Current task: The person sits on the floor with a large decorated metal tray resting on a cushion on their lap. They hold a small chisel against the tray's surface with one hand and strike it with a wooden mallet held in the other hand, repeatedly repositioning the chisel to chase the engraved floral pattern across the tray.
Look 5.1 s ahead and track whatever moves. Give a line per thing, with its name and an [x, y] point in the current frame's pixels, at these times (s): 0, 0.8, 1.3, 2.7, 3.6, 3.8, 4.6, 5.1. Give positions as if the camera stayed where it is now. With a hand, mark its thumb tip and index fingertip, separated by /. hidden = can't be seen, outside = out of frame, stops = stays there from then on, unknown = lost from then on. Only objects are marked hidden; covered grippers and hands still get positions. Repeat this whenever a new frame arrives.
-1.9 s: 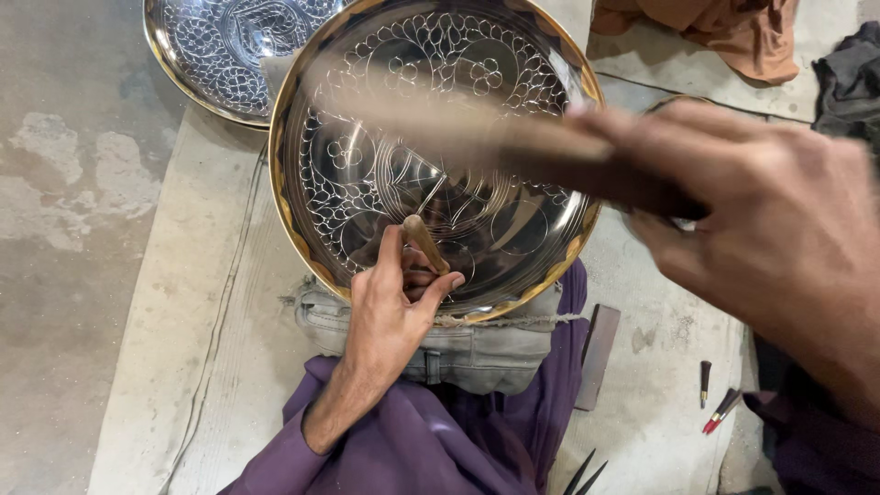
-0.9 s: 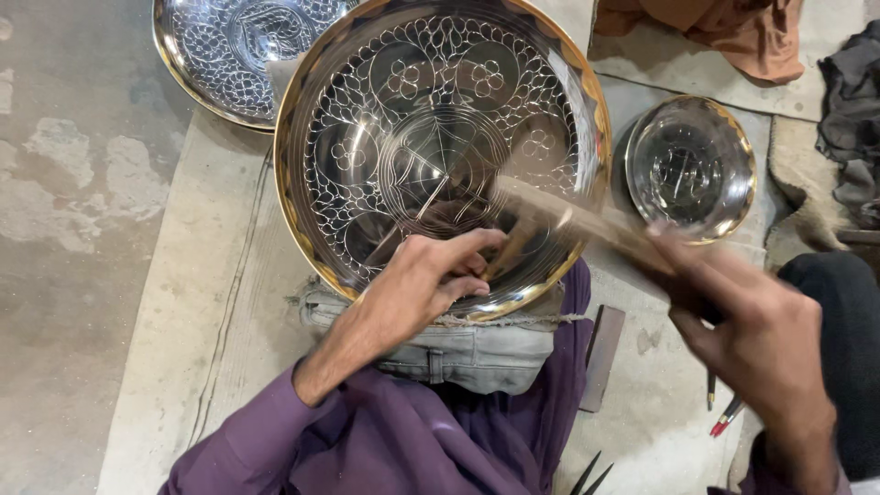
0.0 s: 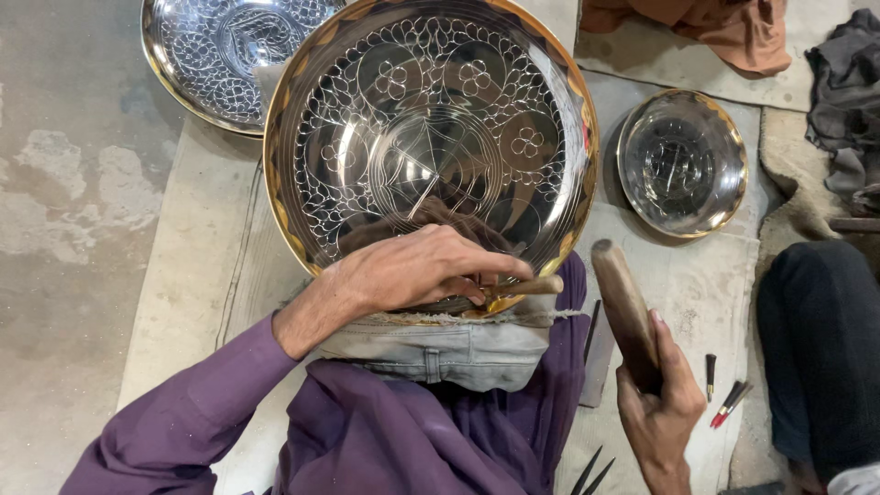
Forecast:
wooden mallet stick: [630, 323] [631, 366] [594, 306] hidden hidden hidden hidden hidden
small chisel: [527, 287] [521, 300] [344, 264] [255, 304] [336, 271] [343, 271] [304, 277] [327, 267]
large gold-rimmed tray with flower engraving: [430, 155] [430, 155] [430, 155] [430, 155] [449, 185] stops
frayed grey cord: [512, 318] [512, 318] [512, 318] [512, 318] [510, 316] [516, 325] [488, 322] [500, 315]
left hand: [485, 301]/[533, 271] [472, 290]/[526, 281] [363, 281]/[357, 235] [284, 305]/[286, 289] [359, 262]/[357, 263] [370, 261]/[363, 267] [329, 261]/[332, 268] [354, 251]/[356, 253]
right hand: [626, 369]/[659, 316] [602, 360]/[647, 330] [572, 339]/[606, 306] [563, 330]/[575, 313] [607, 281]/[605, 268] [578, 230]/[572, 222] [543, 319]/[552, 310] [577, 295]/[574, 309]

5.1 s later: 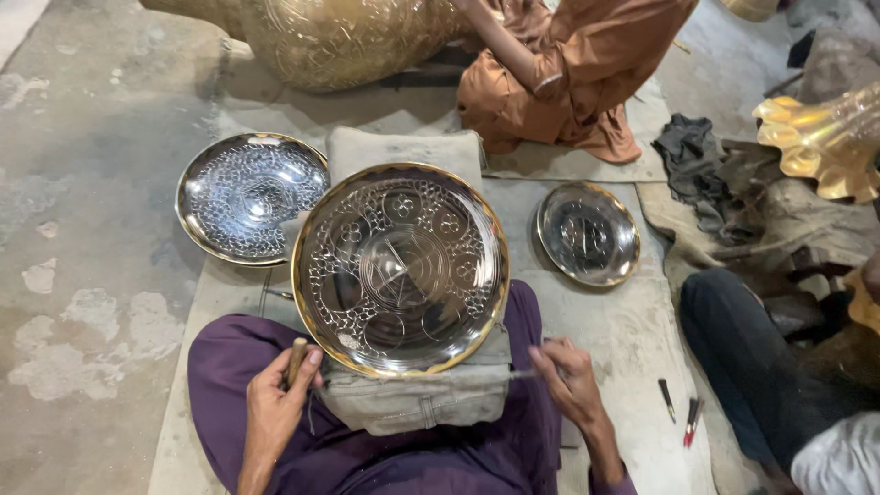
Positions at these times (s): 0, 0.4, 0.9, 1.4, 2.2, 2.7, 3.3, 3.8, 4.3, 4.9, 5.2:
wooden mallet stick: hidden hidden hidden [560, 401] [571, 407] [563, 346] [515, 315] [522, 312] [534, 311] [533, 341] [522, 303]
small chisel: [294, 364] [306, 361] [288, 359] [336, 326] [407, 312] [424, 318] [431, 327] [439, 325] [447, 325] [446, 333] [431, 324]
frayed grey cord: [461, 380] [462, 371] [465, 375] [477, 370] stops
left hand: [319, 345]/[321, 347] [332, 347]/[330, 356] [308, 350]/[300, 350] [360, 346]/[338, 312] [415, 347]/[403, 297] [421, 349]/[419, 304] [424, 352]/[428, 308] [425, 354]/[438, 306] [428, 357]/[445, 313] [428, 360]/[441, 316] [422, 355]/[425, 310]
right hand: [531, 351]/[533, 365] [505, 318]/[502, 321] [534, 339]/[526, 337] [539, 413]/[547, 390] [551, 404]/[557, 401] [553, 388]/[570, 342] [536, 345]/[518, 286] [554, 359]/[545, 301] [559, 365]/[546, 307] [560, 371]/[545, 326] [550, 344]/[539, 294]

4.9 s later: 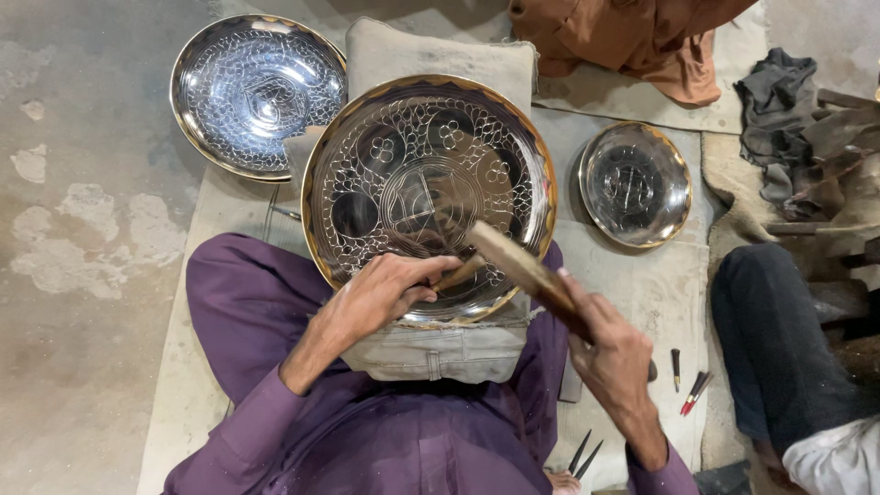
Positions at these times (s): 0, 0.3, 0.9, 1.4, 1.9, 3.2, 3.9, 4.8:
wooden mallet stick: [550, 292] [546, 251] [492, 182] [521, 222] [551, 242] [515, 225] [524, 204] [590, 303]
small chisel: [459, 274] [444, 262] [404, 255] [402, 256] [414, 255] [408, 253] [434, 253] [470, 285]
left hand: [436, 299]/[456, 255] [431, 294]/[439, 247] [418, 285]/[398, 242] [420, 287]/[400, 248] [421, 284]/[411, 241] [422, 280]/[401, 239] [435, 287]/[427, 240] [439, 303]/[471, 267]
right hand: [573, 326]/[566, 277] [568, 298]/[568, 244] [551, 240]/[514, 182] [546, 249]/[513, 188] [580, 259]/[536, 210] [538, 236]/[500, 183] [557, 262]/[539, 199] [556, 346]/[576, 298]

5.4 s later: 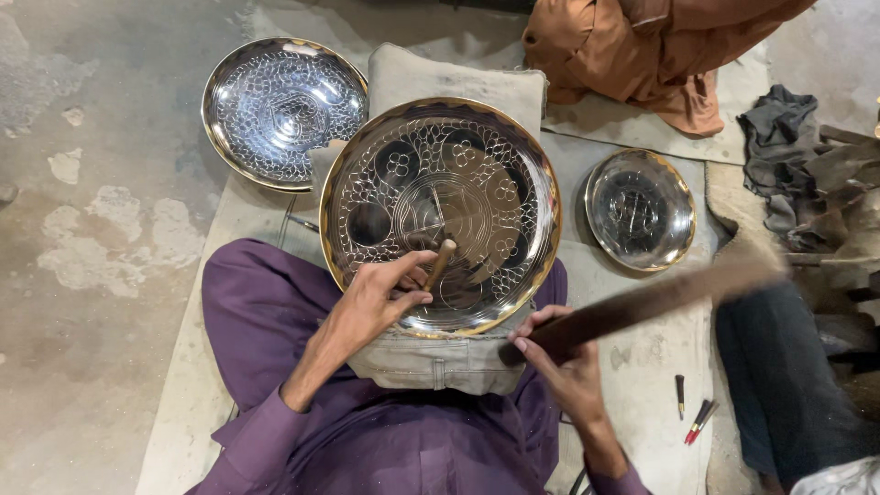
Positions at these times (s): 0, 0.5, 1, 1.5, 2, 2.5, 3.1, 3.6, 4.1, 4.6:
wooden mallet stick: [639, 305] [537, 281] [546, 282] [527, 243] [517, 230] [536, 238] [518, 240] [532, 251] [530, 244] [536, 338]
small chisel: [439, 267] [458, 283] [450, 277] [417, 265] [396, 274] [395, 274] [399, 277] [414, 271] [452, 279] [462, 300]
left hand: [430, 296]/[437, 254] [435, 308]/[456, 267] [431, 303]/[444, 260] [417, 298]/[410, 258] [415, 300]/[389, 262] [415, 294]/[388, 261] [415, 295]/[393, 260] [422, 298]/[406, 257] [432, 306]/[447, 263] [426, 312]/[463, 281]
right hand: [519, 343]/[534, 312] [560, 328]/[570, 277] [560, 312]/[557, 262] [549, 258]/[524, 216] [538, 240]/[484, 198] [550, 243]/[503, 207] [535, 239]/[482, 202] [547, 260]/[511, 223] [565, 303]/[565, 243] [544, 374]/[558, 345]

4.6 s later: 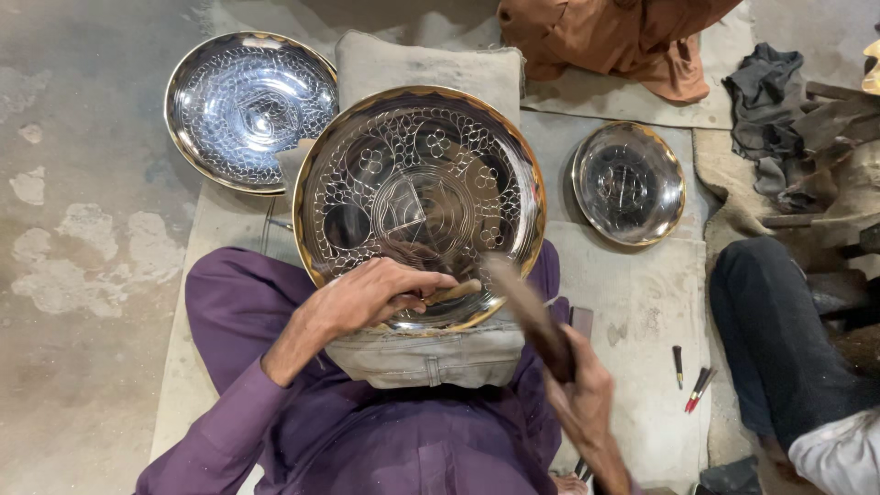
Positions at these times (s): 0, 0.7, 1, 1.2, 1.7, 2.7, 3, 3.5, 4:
wooden mallet stick: [533, 323] [570, 323] [524, 320] [548, 331] [551, 224] [512, 232] [492, 224] [491, 226] [521, 245]
small chisel: [454, 293] [461, 290] [462, 299] [458, 285] [434, 266] [395, 267] [391, 269] [391, 269] [415, 268]
left hand: [418, 308]/[454, 274] [430, 306]/[464, 275] [434, 301]/[464, 280] [421, 300]/[455, 267] [420, 293]/[427, 249] [412, 291]/[389, 255] [407, 289]/[384, 256] [411, 291]/[384, 256] [418, 295]/[407, 252]
right hand: [543, 359]/[555, 329] [544, 358]/[561, 325] [546, 360]/[553, 327] [547, 353]/[559, 323] [550, 287]/[573, 229] [551, 253]/[502, 201] [535, 241]/[493, 192] [532, 232]/[481, 186] [552, 260]/[520, 206]

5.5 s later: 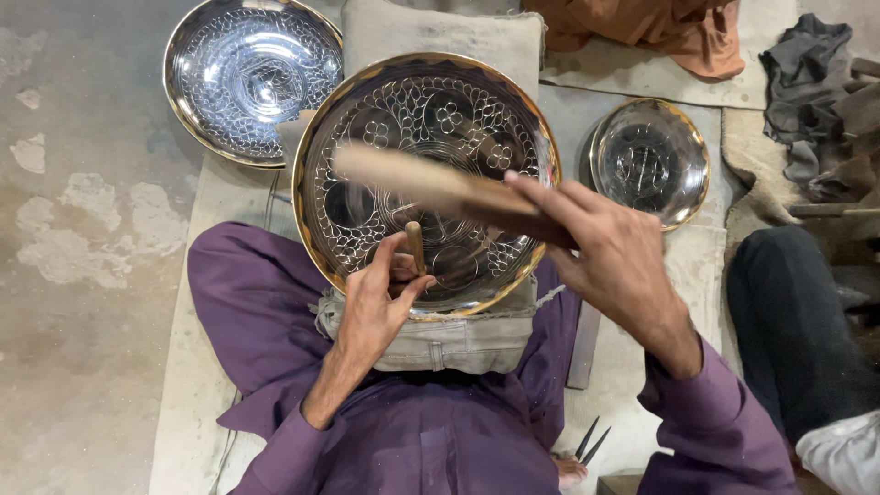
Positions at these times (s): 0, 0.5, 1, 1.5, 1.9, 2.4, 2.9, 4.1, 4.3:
wooden mallet stick: [481, 199] [514, 205] [545, 228] [598, 299] [561, 302] [609, 332] [589, 317] [527, 233] [505, 217]
small chisel: [415, 249] [427, 249] [455, 253] [476, 277] [477, 277] [483, 299] [476, 274] [423, 243] [417, 244]
left hand: [433, 280]/[411, 234] [438, 285]/[422, 237] [444, 288]/[451, 241] [449, 302]/[478, 260] [449, 296]/[480, 263] [439, 294]/[493, 278] [440, 290]/[471, 254] [427, 272]/[416, 232] [428, 273]/[413, 232]
right hand: [547, 240]/[517, 175] [564, 237]/[531, 181] [584, 281]/[574, 225] [580, 338]/[586, 297] [568, 354]/[590, 313] [561, 356]/[574, 334] [567, 340]/[579, 305] [567, 277]/[561, 219] [553, 239]/[523, 184]

